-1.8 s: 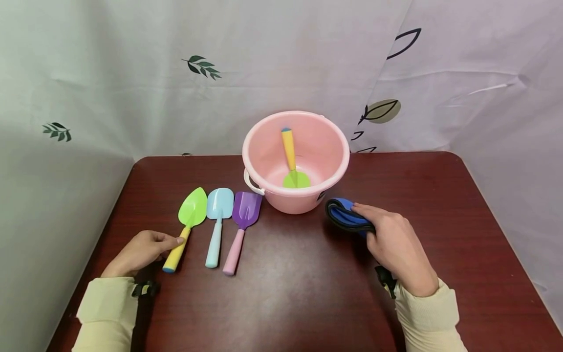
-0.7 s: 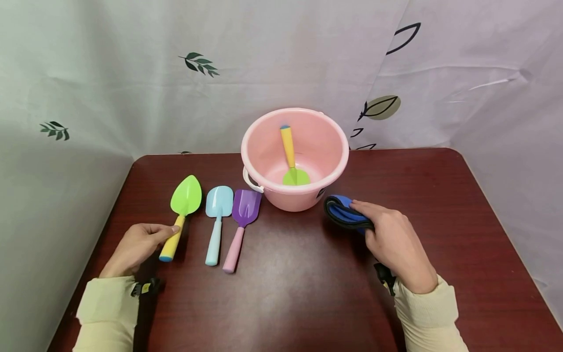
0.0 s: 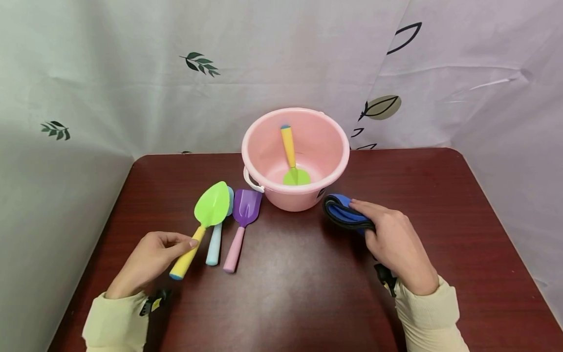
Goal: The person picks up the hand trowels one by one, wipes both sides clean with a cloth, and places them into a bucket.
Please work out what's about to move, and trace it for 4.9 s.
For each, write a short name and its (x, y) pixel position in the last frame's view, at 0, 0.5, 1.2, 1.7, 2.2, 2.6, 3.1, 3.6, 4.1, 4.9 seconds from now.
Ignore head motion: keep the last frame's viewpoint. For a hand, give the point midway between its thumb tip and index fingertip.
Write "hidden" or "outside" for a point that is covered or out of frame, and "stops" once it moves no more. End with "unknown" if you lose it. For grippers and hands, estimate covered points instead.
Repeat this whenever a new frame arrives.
green trowel with yellow handle: (201, 229) (221, 245) (249, 244) (260, 242) (276, 238) (280, 238) (278, 237) (277, 235) stops
blue cloth with black trim: (348, 213) (348, 214) (345, 215) (339, 217) (329, 224) (319, 233) (312, 239) (314, 238) (320, 235) (329, 231)
left hand: (189, 246) (206, 265) (228, 264) (241, 249) (258, 243) (270, 241) (270, 242) (272, 238) (268, 237) (256, 233)
right hand: (360, 215) (361, 215) (356, 215) (349, 217) (340, 226) (327, 237) (311, 248) (307, 254) (315, 249) (328, 238)

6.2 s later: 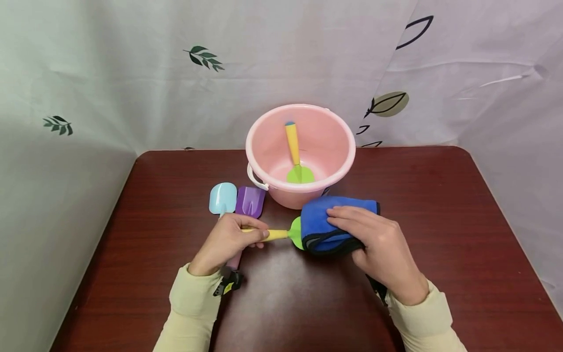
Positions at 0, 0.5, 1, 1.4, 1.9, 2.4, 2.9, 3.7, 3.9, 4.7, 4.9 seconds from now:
green trowel with yellow handle: (284, 234) (282, 235) (280, 236) (282, 235) (285, 235) (283, 233) (279, 231) (277, 220) (278, 219) (286, 223) (288, 226)
blue cloth with black trim: (338, 225) (318, 235) (314, 239) (319, 237) (327, 234) (335, 231) (342, 224) (350, 209) (351, 209) (341, 219) (337, 221)
left hand: (265, 236) (269, 236) (269, 236) (269, 236) (266, 235) (262, 234) (257, 231) (255, 223) (257, 226) (266, 229) (268, 230)
right hand: (345, 230) (321, 244) (312, 255) (316, 253) (326, 245) (336, 238) (350, 225) (366, 211) (366, 210) (357, 219) (351, 221)

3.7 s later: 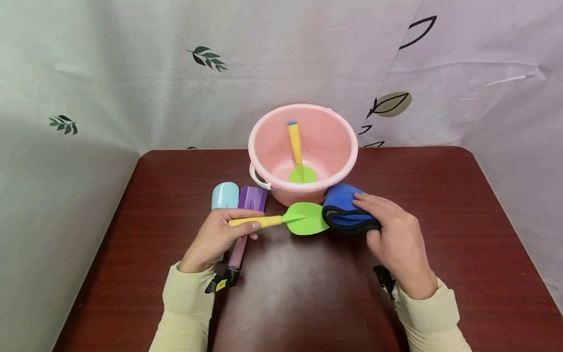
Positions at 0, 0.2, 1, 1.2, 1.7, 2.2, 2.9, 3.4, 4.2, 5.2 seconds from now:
green trowel with yellow handle: (279, 220) (280, 218) (288, 223) (290, 225) (293, 232) (291, 234) (290, 229) (290, 228) (282, 221) (286, 221)
blue cloth with black trim: (352, 209) (353, 208) (343, 219) (339, 221) (321, 231) (318, 235) (321, 234) (324, 231) (340, 225) (347, 220)
left hand: (257, 223) (259, 225) (268, 228) (270, 230) (274, 234) (275, 235) (271, 236) (267, 238) (253, 232) (260, 233)
right hand: (368, 211) (368, 210) (359, 219) (353, 221) (332, 238) (322, 245) (331, 240) (336, 235) (351, 228) (361, 219)

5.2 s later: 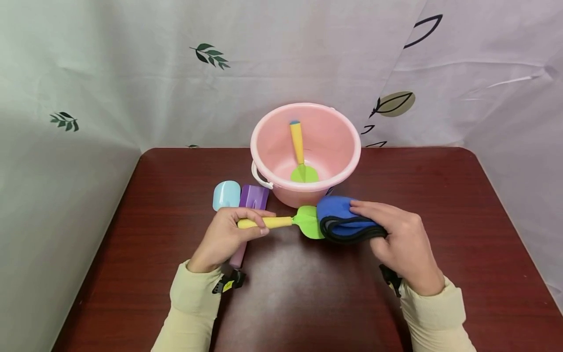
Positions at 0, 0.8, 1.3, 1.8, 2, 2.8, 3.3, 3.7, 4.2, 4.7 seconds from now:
green trowel with yellow handle: (289, 221) (302, 231) (301, 227) (301, 226) (300, 225) (297, 223) (290, 218) (283, 216) (273, 214) (260, 213)
blue cloth with black trim: (350, 220) (337, 227) (331, 230) (333, 229) (334, 228) (335, 226) (340, 224) (343, 223) (346, 224) (345, 230)
left hand: (262, 233) (282, 241) (282, 240) (278, 239) (275, 238) (264, 236) (255, 232) (247, 229) (238, 227) (224, 226)
right hand: (365, 220) (350, 228) (338, 239) (342, 235) (342, 233) (349, 229) (352, 227) (353, 227) stops

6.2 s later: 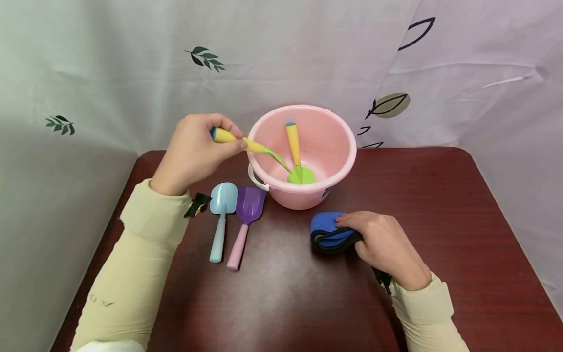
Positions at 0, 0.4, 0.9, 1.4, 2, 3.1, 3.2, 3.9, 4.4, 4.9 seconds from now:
green trowel with yellow handle: (261, 149) (266, 146) (273, 155) (274, 153) (286, 154) stops
left hand: (235, 139) (257, 131) (268, 130) (268, 123) (264, 118) (203, 200) (203, 207) (212, 232) stops

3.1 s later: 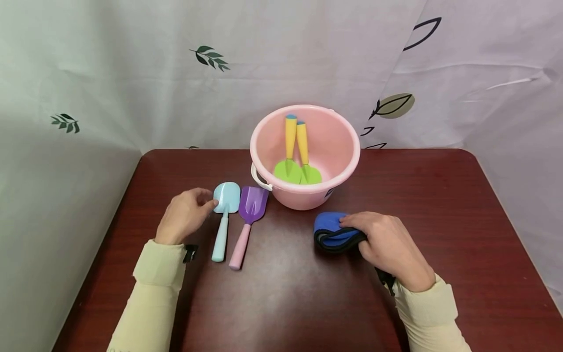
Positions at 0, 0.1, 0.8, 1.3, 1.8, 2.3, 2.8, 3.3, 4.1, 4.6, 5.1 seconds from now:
light blue trowel: (224, 220) (224, 220) (224, 220) (224, 221) (222, 222) (218, 219) (216, 217) (228, 230) (249, 244) (269, 246) (292, 245)
blue cloth with black trim: (340, 233) (341, 232) (340, 233) (340, 232) (340, 233) (341, 232) (340, 228) (341, 225) (341, 224) (339, 224) (329, 230)
left hand: (206, 199) (206, 207) (215, 231) (217, 235) (215, 235) (212, 232) (207, 230) (215, 247) (230, 261) (250, 258) (274, 252)

